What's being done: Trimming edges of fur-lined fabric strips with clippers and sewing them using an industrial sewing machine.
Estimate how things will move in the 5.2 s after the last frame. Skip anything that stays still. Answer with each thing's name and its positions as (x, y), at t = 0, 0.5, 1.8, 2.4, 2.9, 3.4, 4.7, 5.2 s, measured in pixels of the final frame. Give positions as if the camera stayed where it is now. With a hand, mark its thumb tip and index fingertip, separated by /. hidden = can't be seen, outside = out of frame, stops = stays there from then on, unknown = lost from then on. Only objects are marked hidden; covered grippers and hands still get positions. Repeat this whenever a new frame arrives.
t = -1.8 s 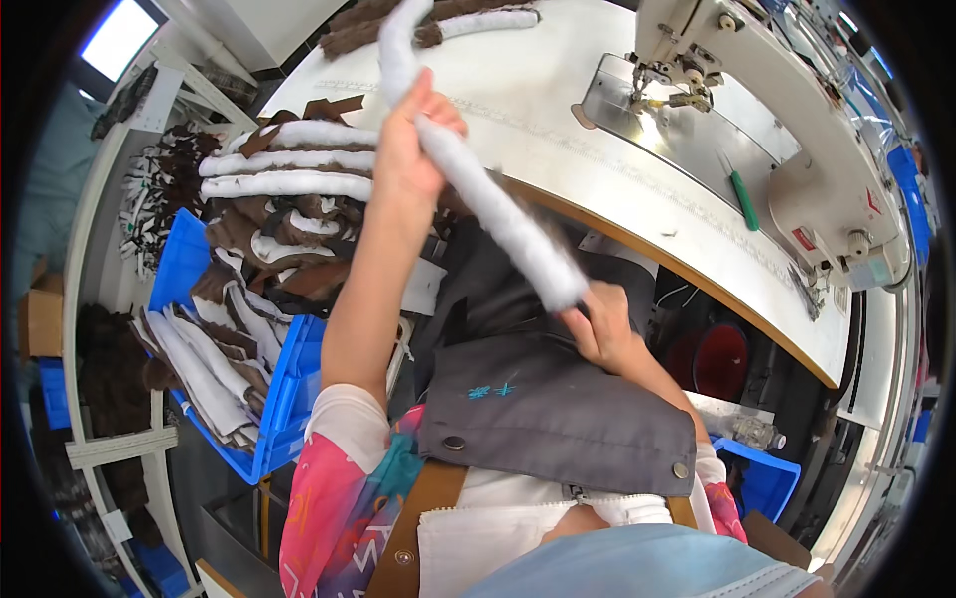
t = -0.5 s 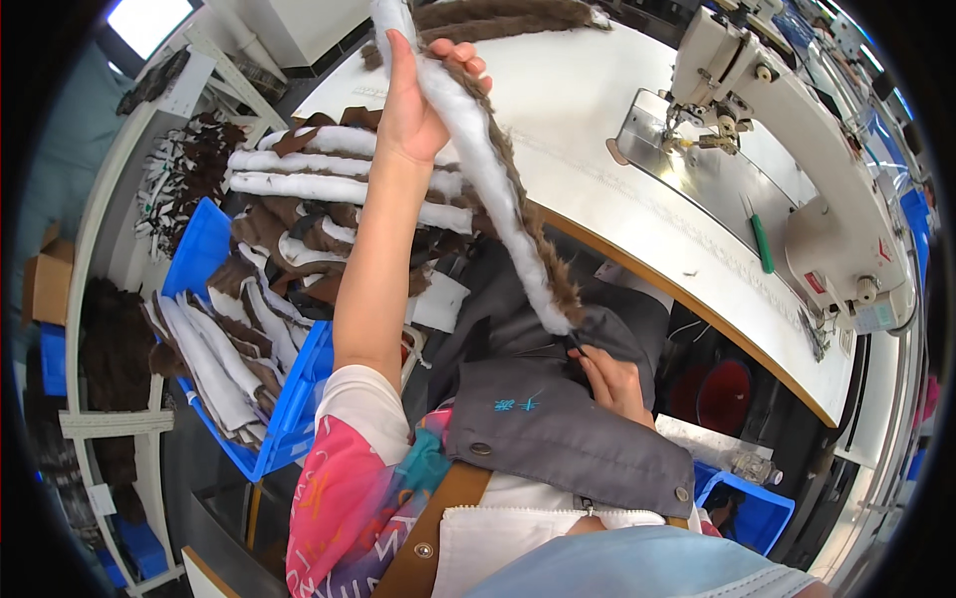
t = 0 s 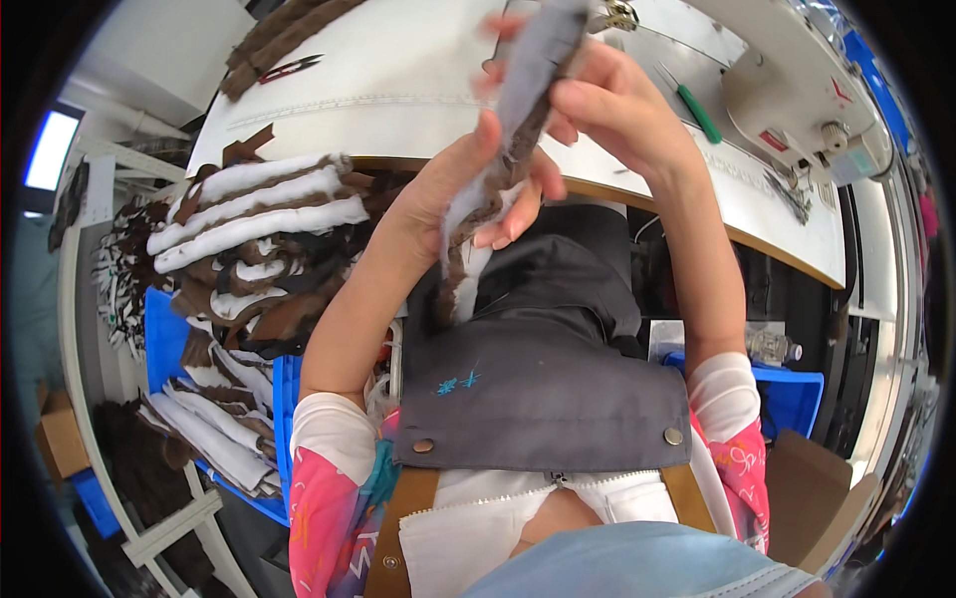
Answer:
white and brown fur-lined fabric strip: (505, 164) (551, 158) (577, 142) (584, 136) (579, 146) (576, 150) (566, 176) (562, 173)
metal thread snips on a chain: (787, 196) (787, 196) (634, 118) (618, 126) (625, 125) (615, 134) (628, 132) (631, 129)
left hand: (475, 108)/(553, 187) (547, 167)/(550, 182) (578, 138)/(574, 123) (581, 147)/(574, 131) (577, 155)/(576, 138) (579, 160)/(581, 140) (583, 159)/(588, 131) (583, 150)/(586, 127)
right hand: (556, 94)/(508, 57) (608, 83)/(598, 98) (638, 150)/(636, 116) (630, 161)/(625, 124) (628, 160)/(627, 124) (626, 167)/(623, 130) (635, 162)/(640, 141) (636, 158)/(637, 126)

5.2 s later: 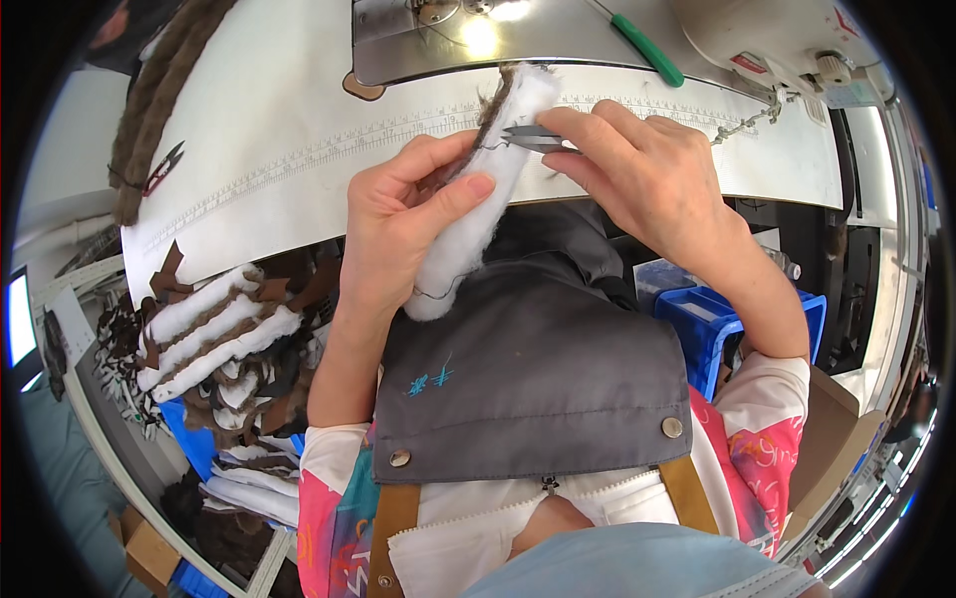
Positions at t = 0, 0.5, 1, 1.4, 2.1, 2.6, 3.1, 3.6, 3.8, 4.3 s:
white and brown fur-lined fabric strip: (469, 221) (470, 222) (472, 224) (484, 251) (509, 210) (515, 208) (500, 207) (522, 195) (524, 196) (516, 198)
metal thread snips on a chain: (545, 141) (542, 150) (535, 149) (579, 159) (602, 150) (585, 147) (590, 169) (582, 136) (584, 132) (568, 135)
left hand: (487, 181)/(485, 134) (487, 182)/(487, 134) (493, 188)/(496, 137) (513, 200)/(513, 152) (531, 157)/(526, 134) (515, 155)/(529, 148) (504, 154)/(528, 145) (511, 140)/(519, 124) (517, 144)/(525, 128) (509, 145)/(522, 146)
right hand: (565, 159)/(556, 119) (563, 164)/(552, 129) (555, 167)/(550, 136) (576, 168)/(546, 113) (605, 170)/(594, 121) (612, 162)/(595, 122) (576, 198)/(566, 152) (578, 155)/(588, 124) (588, 148)/(598, 121) (577, 149)/(596, 132)

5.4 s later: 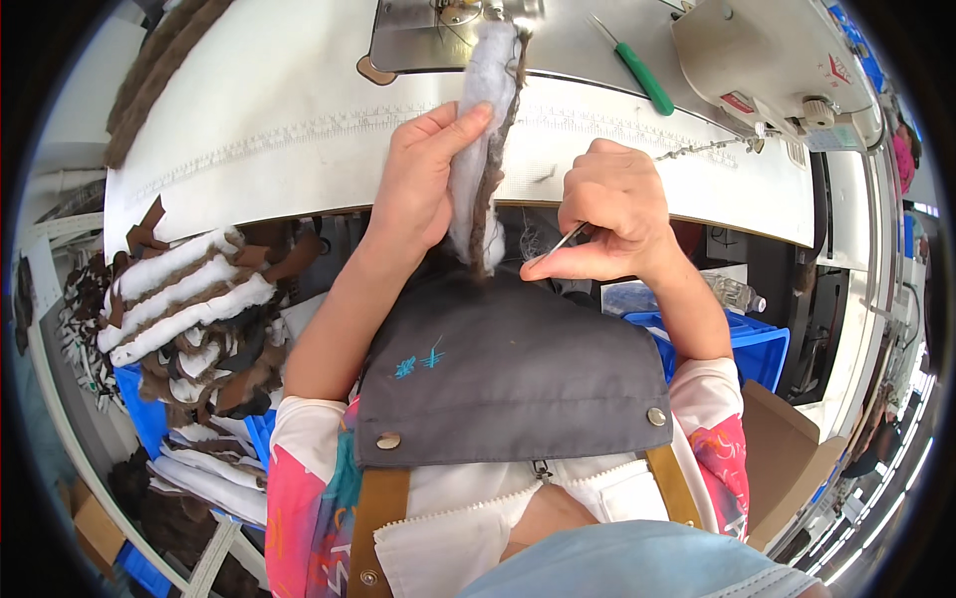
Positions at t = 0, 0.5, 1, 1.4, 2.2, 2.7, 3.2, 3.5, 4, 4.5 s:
white and brown fur-lined fabric strip: (476, 179) (459, 220) (476, 217) (475, 217) (478, 223) (485, 228) (479, 226) (475, 226) (482, 232) (501, 241)
metal thread snips on a chain: (568, 239) (562, 156) (559, 145) (554, 154) (536, 155) (543, 153) (554, 149) (545, 149) (542, 170) (547, 161)
left hand: (495, 120)/(517, 122) (473, 131)/(521, 141) (498, 160)/(504, 142) (498, 160)/(512, 148) (503, 172)/(520, 160) (508, 180)/(521, 153) (502, 182)/(515, 140) (501, 182)/(511, 140) (507, 179)/(519, 165) (509, 176)/(545, 183)
right hand: (532, 231)/(588, 200) (551, 163)/(540, 115) (549, 152)/(541, 101) (557, 174)/(542, 122) (568, 171)/(556, 141) (578, 172)/(567, 144) (585, 166)/(581, 145) (579, 165)/(575, 147) (568, 188)/(574, 168) (562, 177)/(558, 150)

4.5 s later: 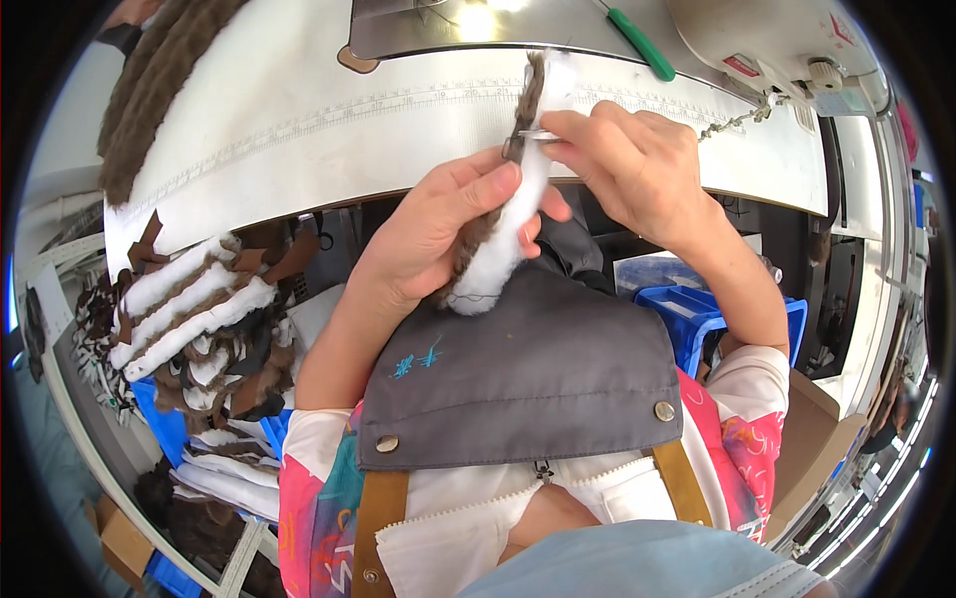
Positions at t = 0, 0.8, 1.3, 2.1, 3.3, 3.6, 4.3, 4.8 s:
white and brown fur-lined fabric strip: (500, 224) (496, 187) (500, 189) (496, 184) (496, 203) stops
metal thread snips on a chain: (544, 136) (574, 128) (550, 132) (562, 138) (561, 147) (560, 145) (557, 150) (564, 152)
left hand: (503, 155)/(544, 159) (503, 123)/(518, 110) (507, 132)/(518, 131) (493, 128)/(514, 117) (504, 137)/(526, 138) (499, 142)/(513, 142) (503, 146)/(517, 146) (500, 149)/(524, 142)
right hand: (562, 152)/(555, 124) (571, 146)/(560, 98) (588, 151)/(555, 103) (565, 159)/(543, 106) (542, 172)/(527, 109) (561, 170)/(532, 110) (577, 170)/(539, 115) (544, 183)/(537, 134)

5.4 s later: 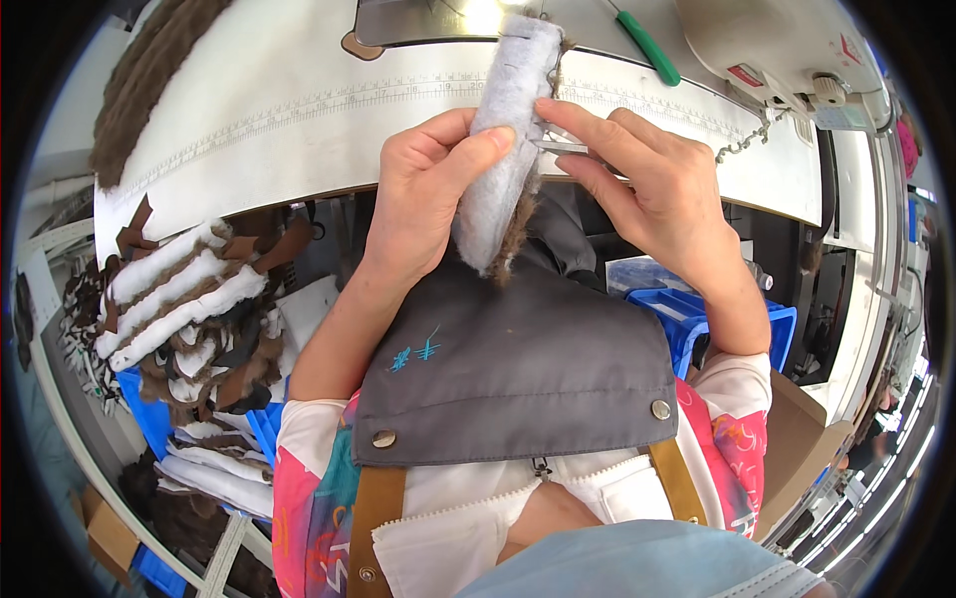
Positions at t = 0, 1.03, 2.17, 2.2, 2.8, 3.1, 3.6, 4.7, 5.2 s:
white and brown fur-lined fabric strip: hidden (500, 176) (527, 178) (527, 178) (531, 188) (530, 185) stops
metal thread snips on a chain: (568, 141) (619, 111) (590, 98) (591, 98) (580, 114) (586, 110) (566, 112) (577, 99) (585, 97)
right hand: (574, 163)/(551, 112) (569, 127)/(567, 101) (551, 115)/(555, 119) (552, 116)/(554, 119) (545, 125)/(542, 130) (547, 119)/(541, 121) (536, 124)/(545, 124) (541, 119)/(536, 123) (542, 113)/(539, 115)

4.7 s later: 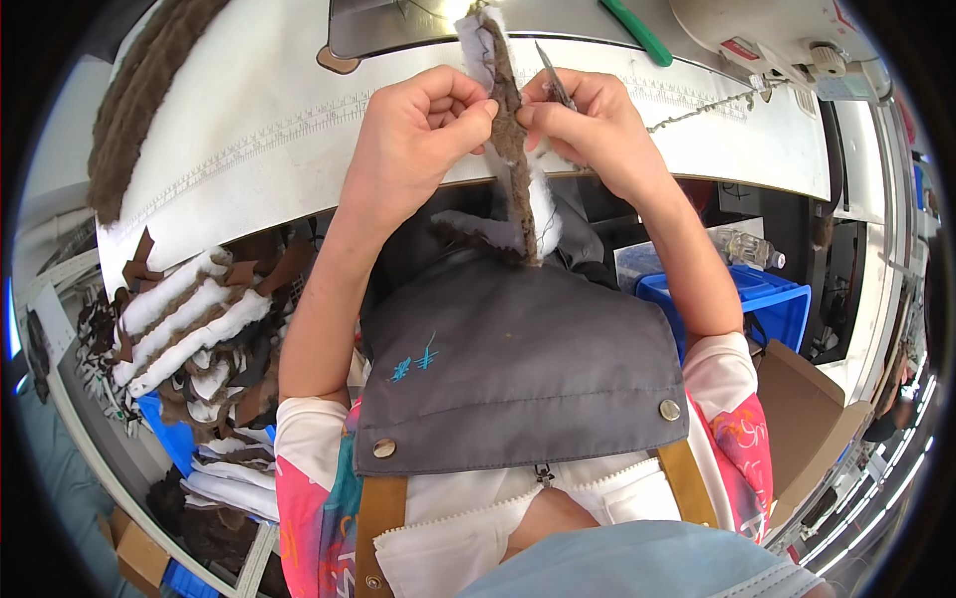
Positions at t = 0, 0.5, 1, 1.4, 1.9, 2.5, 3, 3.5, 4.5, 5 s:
white and brown fur-lined fabric strip: (520, 179) (520, 178) (533, 169) (540, 149) (536, 150) (538, 155) (541, 155) (546, 153) (551, 175) (538, 177)
metal thread snips on a chain: (560, 90) (568, 86) (620, 132) (595, 174) (594, 178) (595, 177) (596, 181) (597, 180) (592, 104) (603, 92)
left hand: (493, 110)/(486, 115) (493, 119)/(482, 119) (502, 117)/(502, 110) (524, 117)/(515, 112) (527, 126)/(517, 119) (529, 131)/(522, 125) (530, 134)/(524, 128) (533, 135)/(528, 128) (513, 125)/(510, 123) (503, 108)/(501, 114)
right hand: (525, 115)/(521, 119) (525, 108)/(523, 110) (603, 83)/(558, 134) (589, 117)/(535, 175) (577, 118)/(534, 177) (578, 118)/(540, 178) (578, 121)/(545, 178) (582, 122)/(547, 176) (555, 123)/(556, 123) (562, 100)/(559, 109)

